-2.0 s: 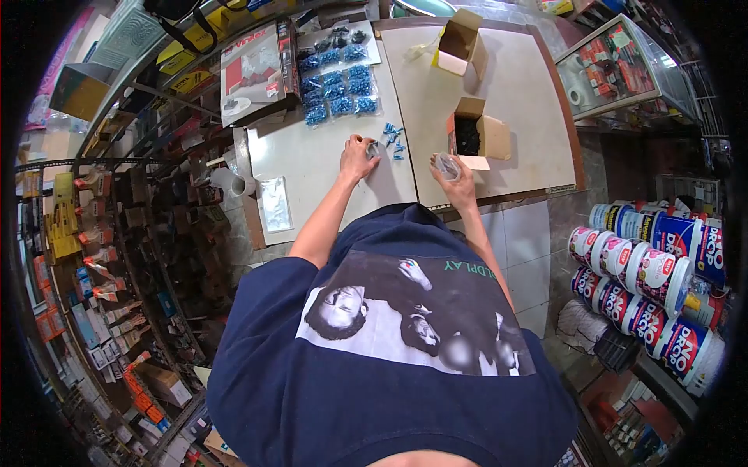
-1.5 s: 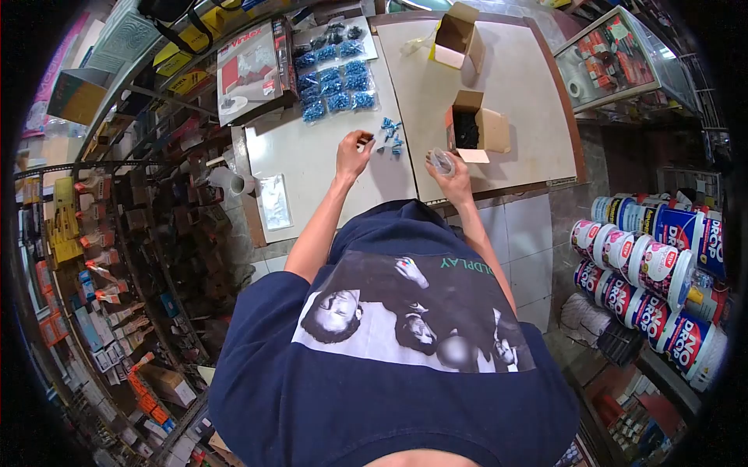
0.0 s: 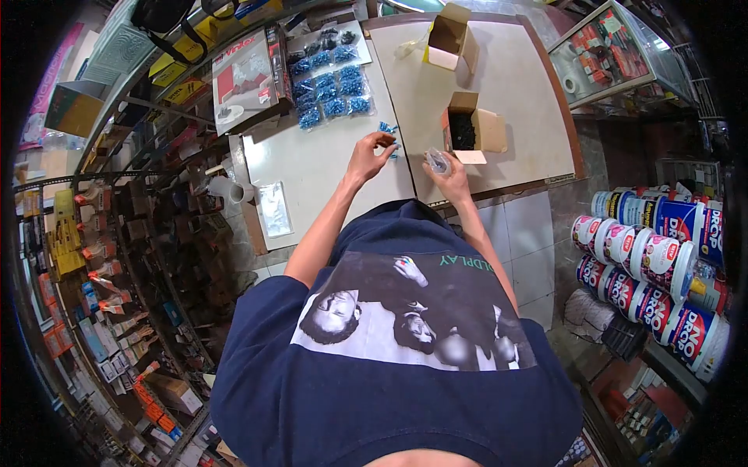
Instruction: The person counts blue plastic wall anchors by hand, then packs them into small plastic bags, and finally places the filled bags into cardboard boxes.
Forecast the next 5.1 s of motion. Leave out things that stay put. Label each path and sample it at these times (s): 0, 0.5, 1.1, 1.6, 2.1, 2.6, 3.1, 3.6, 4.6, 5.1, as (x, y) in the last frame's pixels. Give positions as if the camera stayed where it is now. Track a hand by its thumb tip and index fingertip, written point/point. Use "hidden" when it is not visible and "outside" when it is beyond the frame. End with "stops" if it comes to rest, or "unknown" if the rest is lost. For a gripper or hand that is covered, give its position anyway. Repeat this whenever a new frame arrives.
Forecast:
small clear plastic bag: (437, 161) (442, 164) (458, 173) (437, 163) (446, 167) (444, 168) (438, 163) (451, 168) (445, 167) (459, 174)
left hand: (395, 148)/(393, 139) (435, 157)/(435, 144) (389, 162)/(388, 156) (423, 153)/(424, 145) (399, 152)/(396, 142) (374, 162)/(375, 157) (435, 158)/(435, 139) (394, 155)/(391, 142) (447, 166)/(454, 147) (388, 144)/(383, 133)
right hand: (425, 166)/(430, 154) (428, 168)/(435, 154) (444, 175)/(452, 163) (426, 169)/(433, 156) (432, 169)/(439, 158) (431, 170)/(438, 159) (424, 167)/(431, 154) (437, 170)/(443, 159) (431, 172)/(439, 157) (447, 175)/(452, 163)

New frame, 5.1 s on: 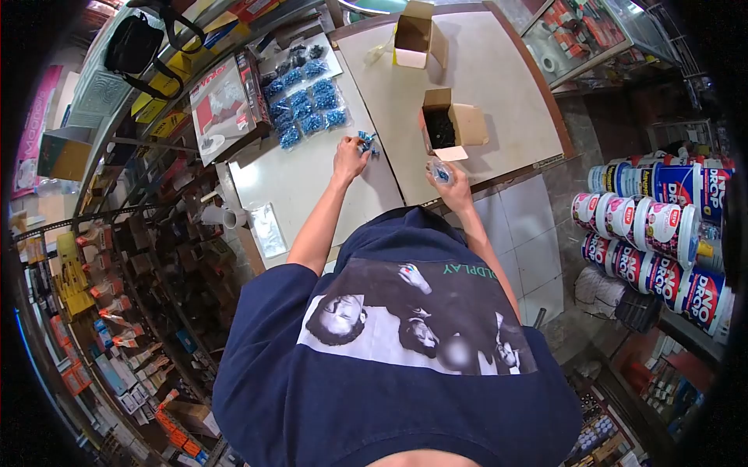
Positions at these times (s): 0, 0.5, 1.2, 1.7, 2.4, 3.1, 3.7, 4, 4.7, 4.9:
small clear plastic bag: (441, 173) (432, 168) (411, 156) (418, 164) (416, 167) (429, 166) (423, 164) (424, 165) (442, 172) (437, 172)
blue plastic wall anchor: hidden hidden hidden (354, 162) (389, 151) hidden hidden hidden hidden hidden
blue plastic wall anchor: hidden hidden hidden hidden hidden (367, 167) (373, 147) hidden hidden hidden
left hand: (368, 153)/(362, 142) (359, 165)/(356, 162) (399, 149)/(395, 136) (355, 166)/(352, 155) (392, 157)/(387, 148) (375, 176)/(369, 164) (373, 148)/(370, 143) (416, 162)/(419, 149) (373, 157)/(374, 149) (363, 162)/(365, 156)
right hand: (429, 175)/(433, 163) (422, 176)/(425, 160) (404, 167)/(403, 148) (404, 169)/(411, 157) (404, 173)/(410, 160) (415, 171)/(419, 158) (409, 172)/(416, 158) (410, 172)/(413, 156) (429, 174)/(434, 162) (425, 176)/(429, 163)

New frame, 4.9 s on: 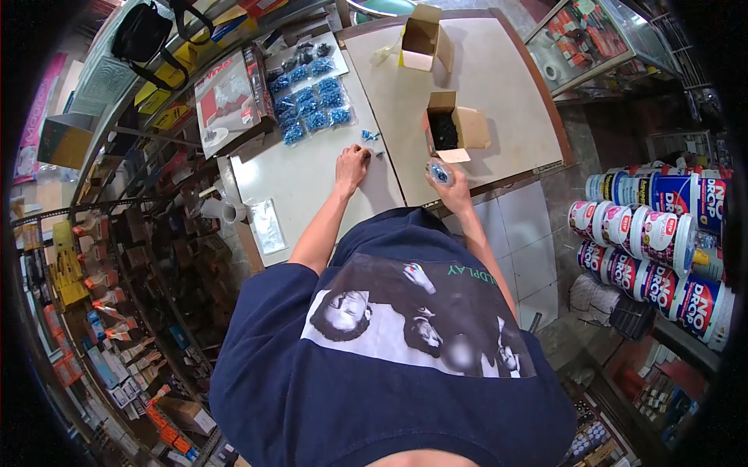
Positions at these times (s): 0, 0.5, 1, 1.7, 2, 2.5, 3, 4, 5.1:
left hand: (366, 161)/(369, 155) (397, 148)/(397, 139) (402, 157)/(399, 140) (346, 161)/(348, 154) (344, 160)/(340, 155) (423, 162)/(416, 140) (383, 158)/(381, 150) (414, 158)/(412, 141) (354, 165)/(350, 160)
right hand: (428, 176)/(432, 164) (413, 176)/(420, 159) (419, 174)/(423, 158) (420, 169)/(422, 158) (416, 171)/(418, 160) (414, 172)/(417, 158) (426, 176)/(429, 165) (413, 171)/(416, 158) (409, 174)/(412, 160)

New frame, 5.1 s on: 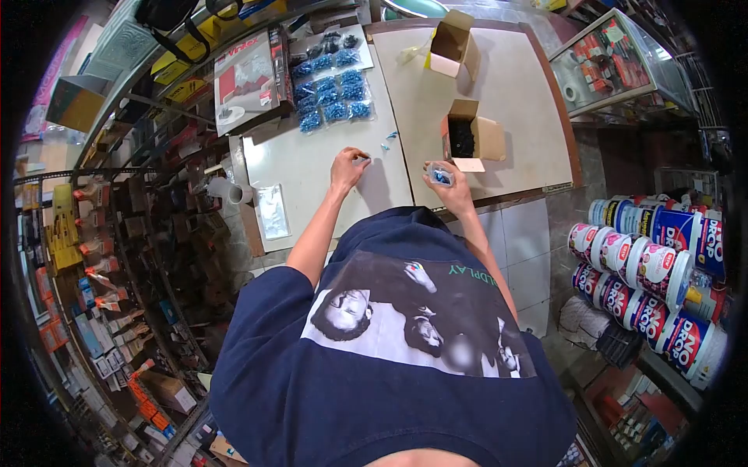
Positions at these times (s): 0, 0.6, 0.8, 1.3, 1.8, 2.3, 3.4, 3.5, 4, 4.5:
blue plastic wall anchor: hidden hidden hidden (356, 166) (358, 177) (358, 177) (354, 170) (354, 170) (413, 161) hidden
left hand: (368, 161)/(365, 156) (415, 155)/(412, 139) (378, 153)/(373, 142) (359, 168)/(356, 161) (356, 155)/(355, 146) (358, 163)/(356, 152) (357, 175)/(357, 169) (355, 173)/(354, 167) (405, 162)/(400, 151) (398, 149)/(392, 138)

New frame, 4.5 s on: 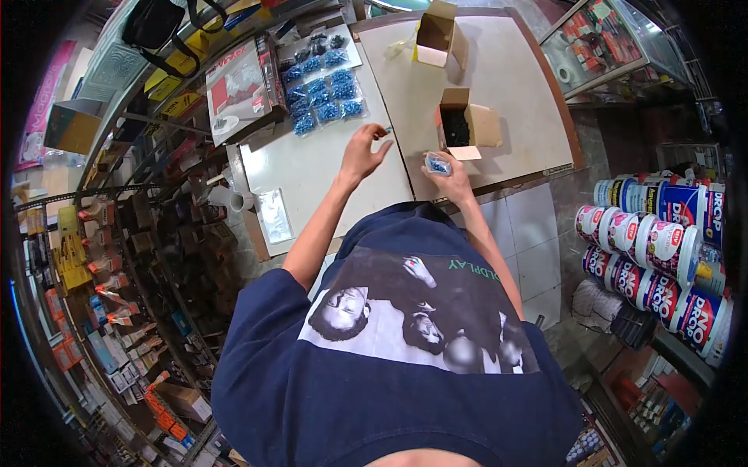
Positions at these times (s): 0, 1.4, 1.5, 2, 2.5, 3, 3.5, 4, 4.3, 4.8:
small clear plastic bag: (438, 165) (444, 153) (456, 150) (459, 172) (421, 160) (414, 158) (412, 158) (417, 155) (419, 154) (425, 138)
left hand: (391, 143)/(385, 133) (391, 132)/(386, 122) (389, 133)/(385, 121) (379, 137)/(380, 133) (377, 144)/(377, 137) (396, 161)/(403, 155) (397, 150)/(397, 138) (423, 168)/(427, 141) (423, 168)/(416, 113) (396, 148)/(393, 141)
right hand: (423, 170)/(427, 157) (430, 159)/(434, 145) (439, 155)/(441, 139) (444, 172)/(447, 159) (409, 169)/(410, 155) (397, 166)/(395, 150) (401, 167)/(401, 150) (408, 166)/(406, 143) (407, 162)/(404, 147) (409, 148)/(408, 132)

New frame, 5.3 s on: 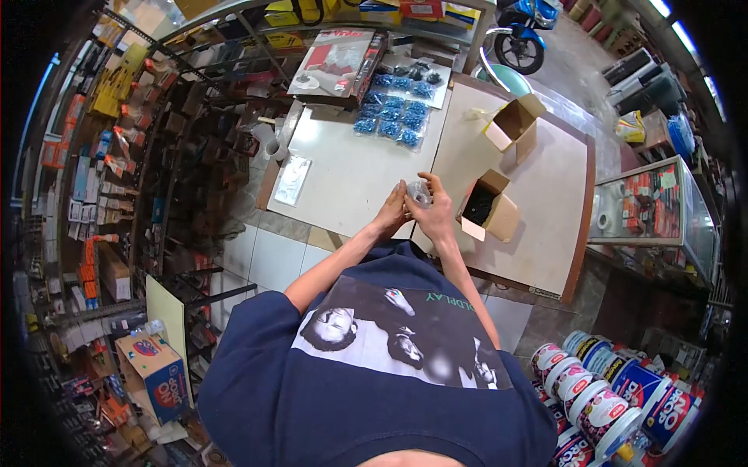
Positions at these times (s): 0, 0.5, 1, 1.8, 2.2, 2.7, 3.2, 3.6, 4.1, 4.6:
small clear plastic bag: (418, 193) (387, 191) (359, 177) (353, 168) (359, 163) (377, 166) (376, 166) (372, 160) (367, 157) (357, 156)
left hand: (403, 181)/(421, 185) (373, 176)/(382, 182) (351, 160)/(354, 171) (355, 154)/(358, 163) (352, 148)/(353, 157) (373, 149)/(374, 157) (373, 147)/(373, 155) (371, 143)/(371, 152) (364, 139)/(364, 147) (350, 138)/(354, 147)
right hand: (410, 197)/(421, 178) (413, 179)/(425, 166) (371, 174)/(387, 155) (359, 168)/(371, 163) (413, 156)/(422, 151) (400, 153)/(406, 147) (394, 162)/(400, 162) (393, 160)/(397, 161) (385, 172)/(391, 171) (390, 162)/(407, 160)

